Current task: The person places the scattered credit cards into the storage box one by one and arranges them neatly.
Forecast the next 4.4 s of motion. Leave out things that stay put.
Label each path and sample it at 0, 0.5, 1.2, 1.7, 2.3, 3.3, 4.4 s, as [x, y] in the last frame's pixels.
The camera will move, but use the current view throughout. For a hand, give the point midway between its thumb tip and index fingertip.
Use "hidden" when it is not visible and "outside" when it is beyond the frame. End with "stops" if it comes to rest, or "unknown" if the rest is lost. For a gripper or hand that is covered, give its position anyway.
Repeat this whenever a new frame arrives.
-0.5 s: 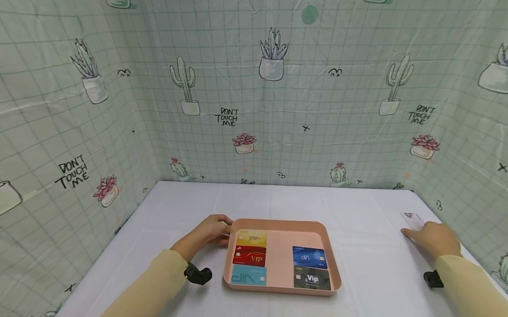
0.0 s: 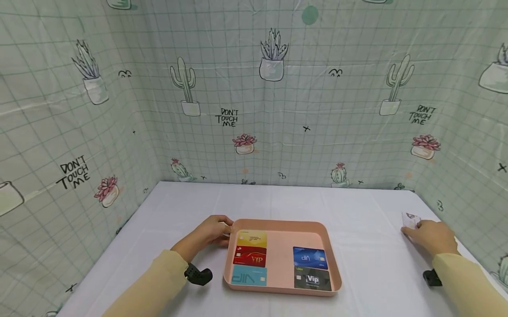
white credit card: [413, 220] [410, 220] [407, 221] [388, 210] [356, 204] [320, 209] [304, 237]

